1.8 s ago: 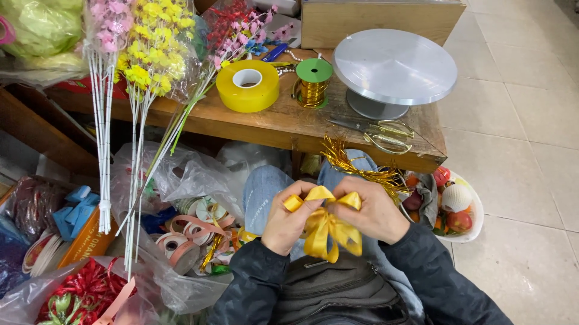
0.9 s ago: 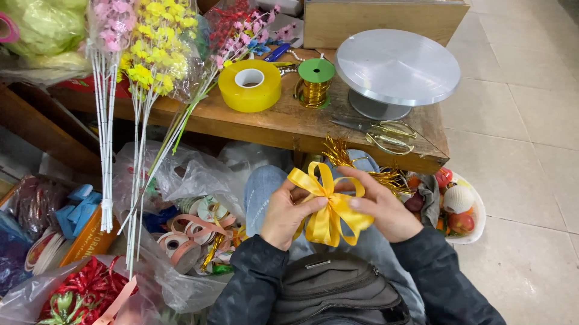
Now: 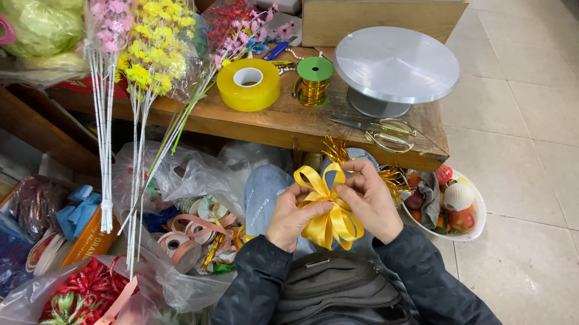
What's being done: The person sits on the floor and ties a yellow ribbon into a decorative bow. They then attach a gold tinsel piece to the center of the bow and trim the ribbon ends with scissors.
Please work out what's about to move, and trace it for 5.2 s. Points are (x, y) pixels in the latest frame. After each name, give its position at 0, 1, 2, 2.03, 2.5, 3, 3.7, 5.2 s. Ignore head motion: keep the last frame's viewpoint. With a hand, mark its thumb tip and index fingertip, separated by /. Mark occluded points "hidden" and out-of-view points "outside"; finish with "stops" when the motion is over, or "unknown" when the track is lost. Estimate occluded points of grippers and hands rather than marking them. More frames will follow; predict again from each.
yellow ribbon bow: (330, 204) (332, 207) (326, 198) (324, 198) (340, 187) (377, 156) (360, 163) (330, 204)
left hand: (333, 204)/(320, 187) (337, 199)/(329, 197) (325, 194)/(321, 194) (323, 193)/(319, 192) (325, 196)/(322, 186) (303, 189)/(297, 172) (341, 181)/(338, 169) (317, 200)/(322, 185)
right hand: (339, 187)/(341, 168) (330, 184)/(330, 193) (356, 190)/(356, 197) (357, 189)/(353, 193) (350, 177)/(354, 174) (393, 154)/(386, 144) (372, 184)/(380, 149) (350, 181)/(344, 170)

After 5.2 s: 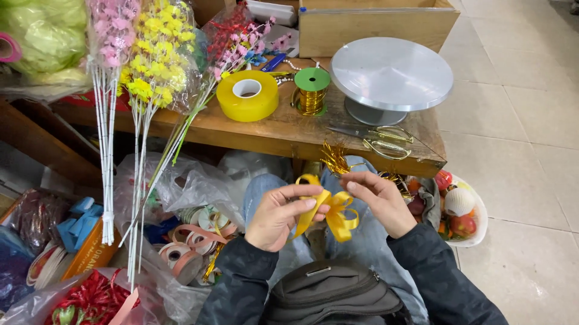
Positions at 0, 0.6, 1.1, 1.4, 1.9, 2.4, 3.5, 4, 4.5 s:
yellow ribbon bow: (329, 208) (328, 208) (334, 206) (339, 188) (353, 228) (325, 211) (298, 177) (311, 186) (309, 185)
left hand: (317, 204)/(321, 189) (317, 202)/(324, 179) (310, 216)/(321, 194) (313, 227)/(320, 209) (300, 197)/(330, 216) (316, 202)/(306, 190) (304, 167)/(295, 153) (309, 172)/(303, 162) (308, 174)/(303, 167)
right hand: (348, 185)/(342, 175) (356, 194)/(334, 190) (350, 180)/(345, 180) (351, 169)/(347, 163) (351, 226)/(352, 231) (337, 181)/(339, 188) (326, 184)/(322, 190) (325, 178)/(326, 190) (322, 186)/(324, 197)

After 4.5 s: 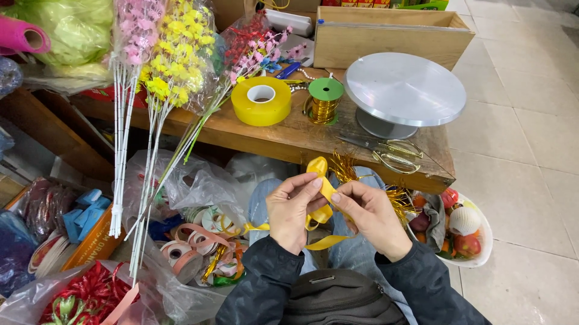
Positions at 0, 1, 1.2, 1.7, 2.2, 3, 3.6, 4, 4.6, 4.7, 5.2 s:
yellow ribbon bow: (320, 191) (311, 188) (298, 175) (274, 165) (274, 166) (293, 166) (297, 153) stops
gold-handled scissors: (384, 151) (384, 151) (384, 151) (383, 152) (389, 152) (373, 201) (353, 231) (351, 230) (349, 226) (349, 226) (356, 227)
left hand: (320, 180)/(314, 173) (318, 183)/(311, 172) (311, 178)/(303, 167) (286, 175)/(282, 168) (284, 176)/(281, 161) (301, 189)/(296, 146) (302, 187)/(297, 138) (303, 187)/(300, 138) (303, 185)/(296, 137) (304, 185)/(297, 136) (303, 185)/(301, 135)
right hand: (333, 194)/(334, 204) (345, 193)/(340, 190) (394, 154)/(395, 148) (399, 160)/(390, 153) (392, 159)/(400, 152) (361, 217)/(362, 210) (350, 246)/(346, 241) (346, 246)/(345, 235) (340, 244)/(351, 236) (340, 243)/(352, 237) (352, 243)/(364, 243)

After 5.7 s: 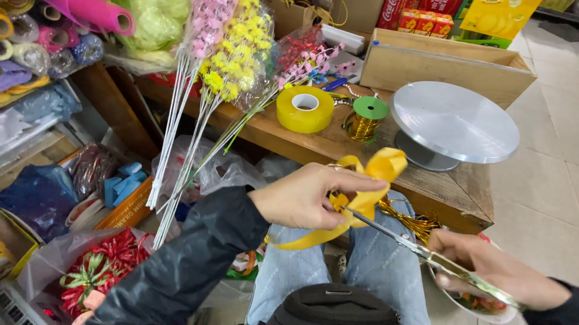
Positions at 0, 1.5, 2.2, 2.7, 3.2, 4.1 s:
yellow ribbon bow: (364, 190) (383, 233) (388, 229) (389, 235) (389, 234) (393, 219)
gold-handled scissors: (428, 255) (445, 260) (442, 258) (448, 259) (448, 258) (433, 265)
left hand: (335, 218)/(386, 187) (339, 242)/(412, 222) (343, 247)/(413, 225) (342, 251)/(417, 231) (340, 250)/(418, 231) (336, 244)/(413, 207)
right hand: (429, 278)/(434, 275) (461, 288)/(453, 274) (451, 282)/(452, 273) (451, 247)/(462, 252) (461, 275)/(472, 262) (459, 287)/(455, 280)

